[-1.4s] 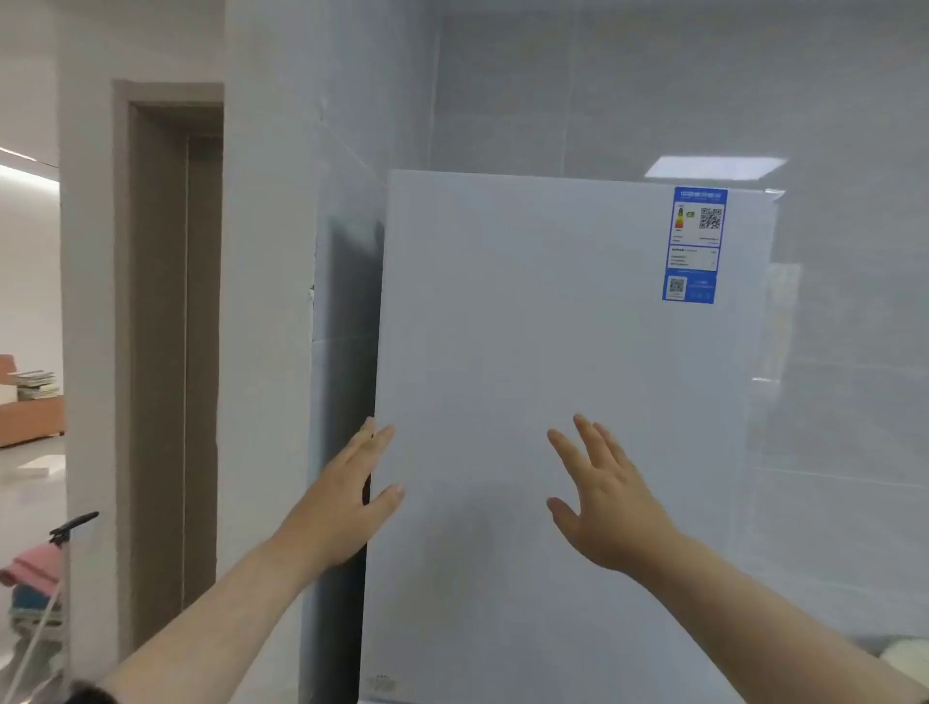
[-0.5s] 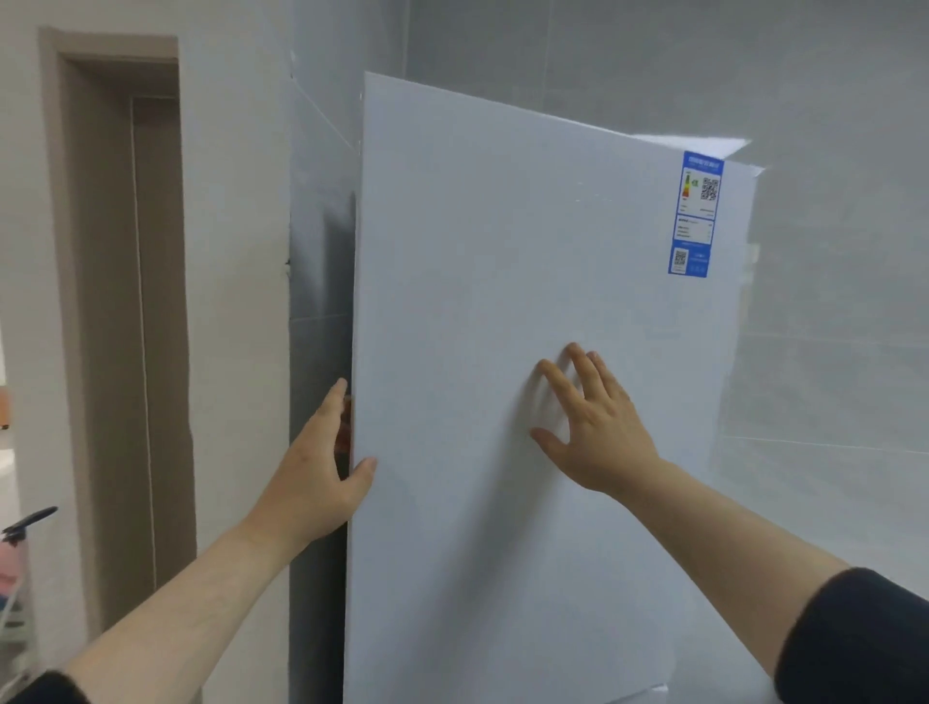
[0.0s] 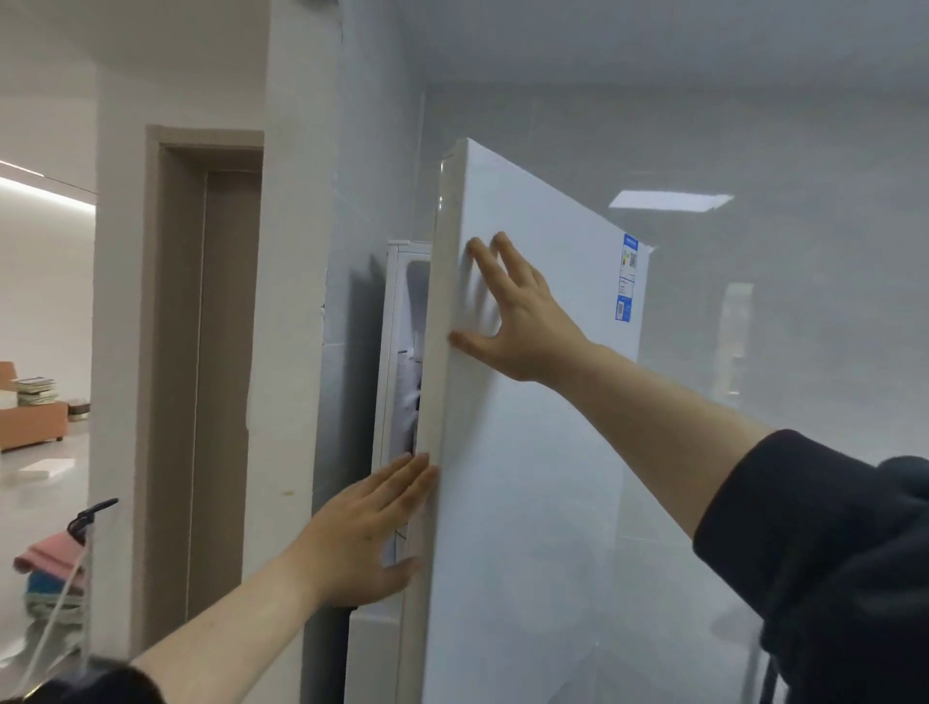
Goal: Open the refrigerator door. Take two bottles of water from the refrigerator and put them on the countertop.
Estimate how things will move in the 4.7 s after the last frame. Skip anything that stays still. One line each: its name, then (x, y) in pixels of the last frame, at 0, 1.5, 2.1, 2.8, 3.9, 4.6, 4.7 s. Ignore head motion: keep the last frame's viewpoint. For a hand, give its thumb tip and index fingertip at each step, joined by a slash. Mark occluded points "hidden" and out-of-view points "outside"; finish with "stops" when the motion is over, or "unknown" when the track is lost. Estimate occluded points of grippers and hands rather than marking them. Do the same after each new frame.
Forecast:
white refrigerator door: (525, 450) (829, 492) (754, 434) stops
green-capped water bottle: hidden hidden (427, 444) (427, 444) (427, 439) (465, 403) (486, 405)
green-capped water bottle: hidden hidden (457, 445) (457, 445) (461, 444) (520, 409) (546, 416)
left hand: (419, 564)/(431, 465) (693, 396)/(677, 285) (390, 338)/(371, 283) (441, 377)/(427, 352) (439, 425)/(437, 413) (482, 389)/(478, 357) (503, 390)/(502, 356)
right hand: (452, 330)/(479, 234) outside (542, 358)/(568, 311) (468, 385)/(482, 370) (454, 431)/(462, 418) (509, 378)/(520, 351) (530, 380)/(550, 352)

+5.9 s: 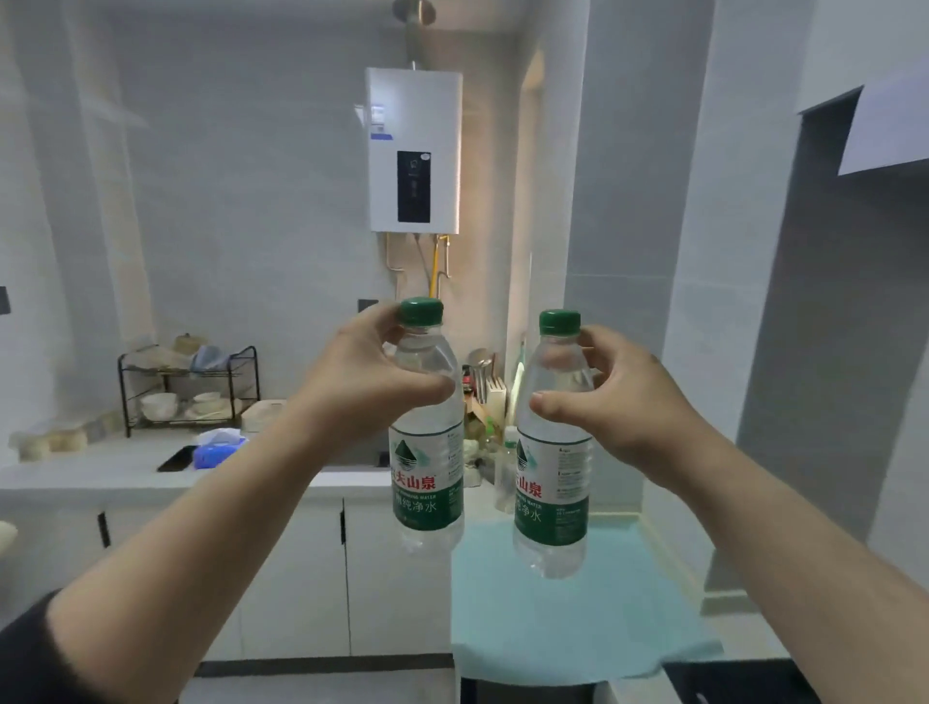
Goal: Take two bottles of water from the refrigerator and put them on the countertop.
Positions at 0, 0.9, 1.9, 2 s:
green-capped water bottle: (425, 428) (496, 469) (487, 481) (487, 478)
green-capped water bottle: (553, 443) (534, 473) (522, 479) (521, 478)
left hand: (452, 385)/(445, 319) (505, 469)/(501, 449) (493, 482)/(478, 452) (491, 460)/(472, 428)
right hand: (529, 401)/(542, 343) (525, 471)/(533, 454) (514, 470)/(526, 450) (513, 450)/(525, 428)

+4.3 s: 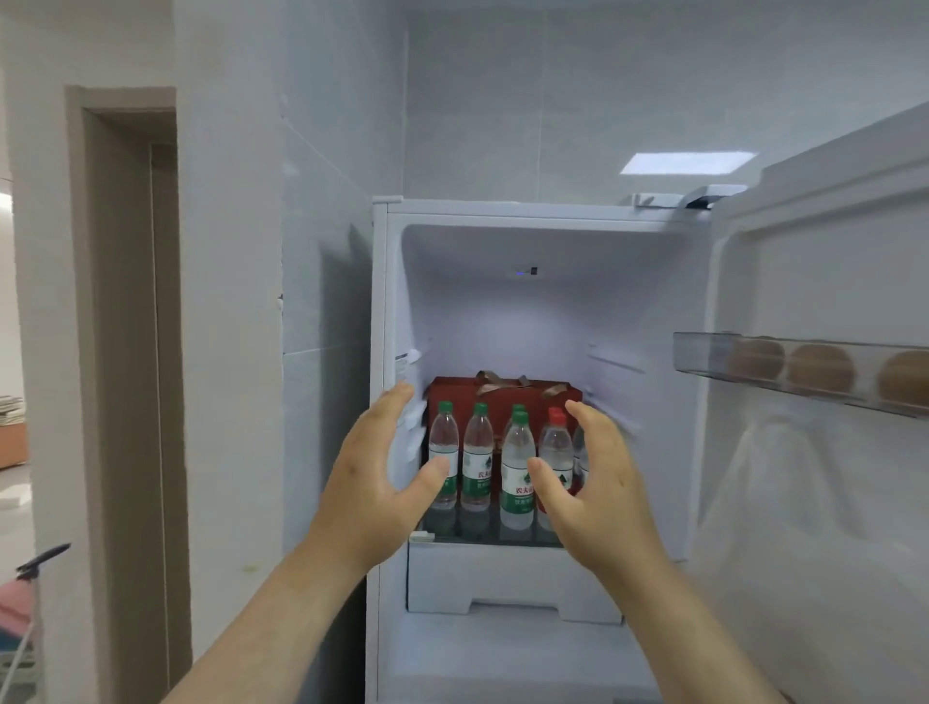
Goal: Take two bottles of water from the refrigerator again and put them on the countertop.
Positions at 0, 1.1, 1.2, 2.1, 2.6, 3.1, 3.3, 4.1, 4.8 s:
green-capped water bottle: (443, 457) (449, 442) (452, 447) (460, 409) (507, 381) outside hidden hidden hidden
green-capped water bottle: (518, 472) (513, 463) (512, 465) (521, 419) (617, 388) hidden hidden hidden hidden
left hand: (447, 454)/(413, 375) (463, 424)/(451, 415) (466, 429)/(451, 419) (487, 385)/(474, 368) (544, 341)/(529, 324) outside unknown
right hand: (528, 458)/(561, 396) (499, 433)/(509, 418) (495, 437)/(506, 423) (491, 398)/(518, 377) (570, 350)/(620, 316) outside unknown

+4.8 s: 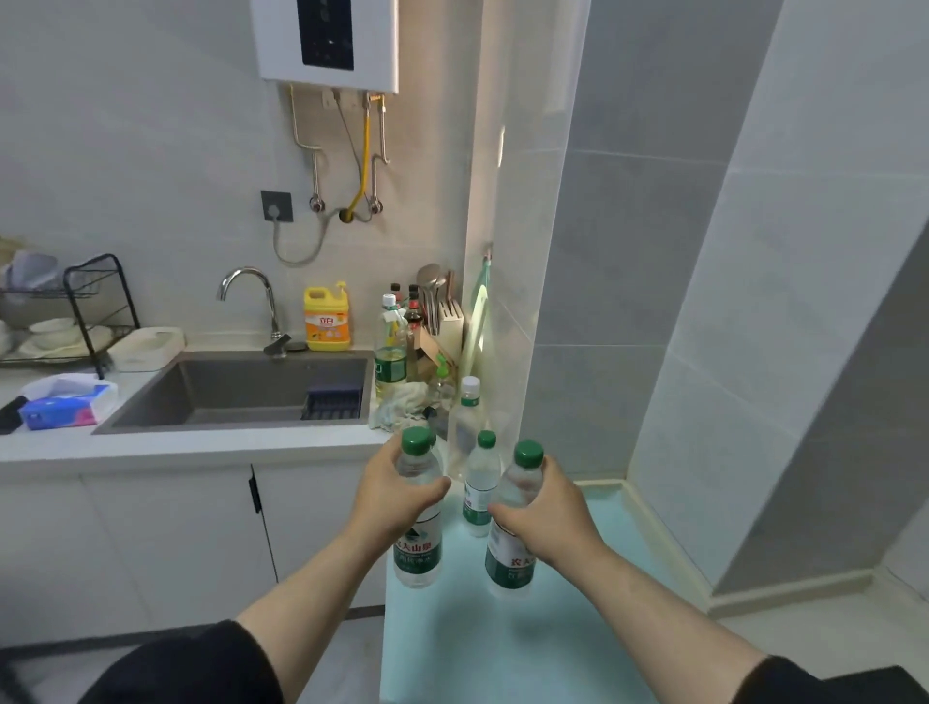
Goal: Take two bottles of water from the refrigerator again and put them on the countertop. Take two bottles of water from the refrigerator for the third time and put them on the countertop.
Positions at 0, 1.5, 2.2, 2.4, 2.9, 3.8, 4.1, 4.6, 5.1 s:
green-capped water bottle: (515, 520) (488, 529) stops
left hand: (449, 483)/(436, 444) (346, 384)/(332, 349) unknown
right hand: (487, 506)/(513, 466) (388, 386)/(419, 337) unknown

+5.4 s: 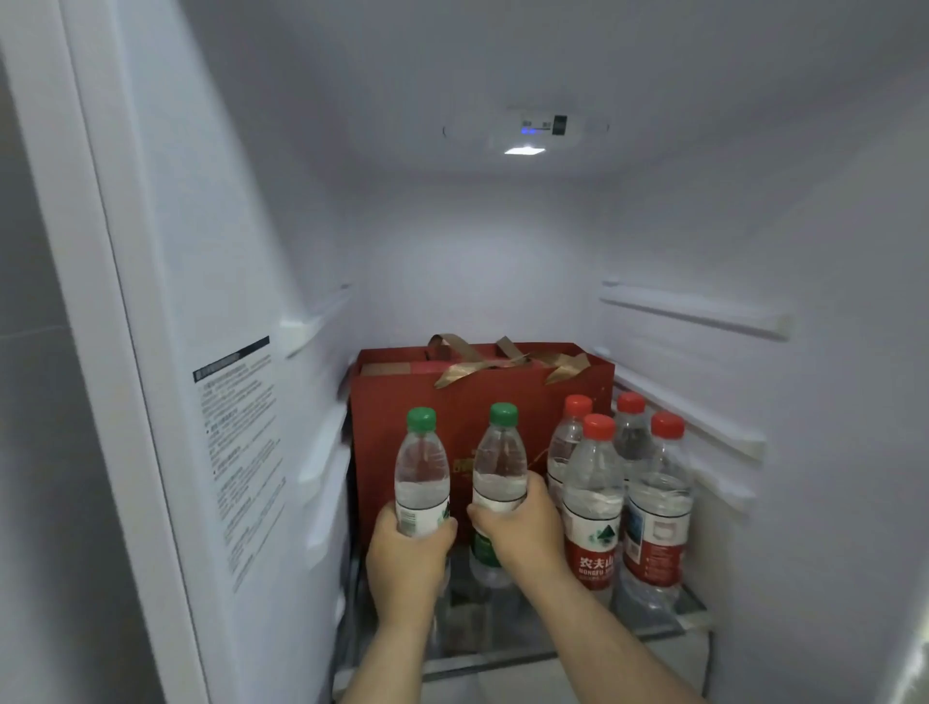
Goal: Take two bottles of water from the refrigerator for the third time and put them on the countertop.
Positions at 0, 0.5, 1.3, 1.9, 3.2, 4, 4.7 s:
green-capped water bottle: (421, 501) (409, 473) hidden hidden hidden hidden hidden
green-capped water bottle: (498, 496) (520, 470) hidden hidden hidden hidden hidden
left hand: (456, 523)/(427, 509) (458, 509)/(413, 481) unknown
right hand: (472, 511)/(501, 483) (484, 498)/(518, 454) unknown

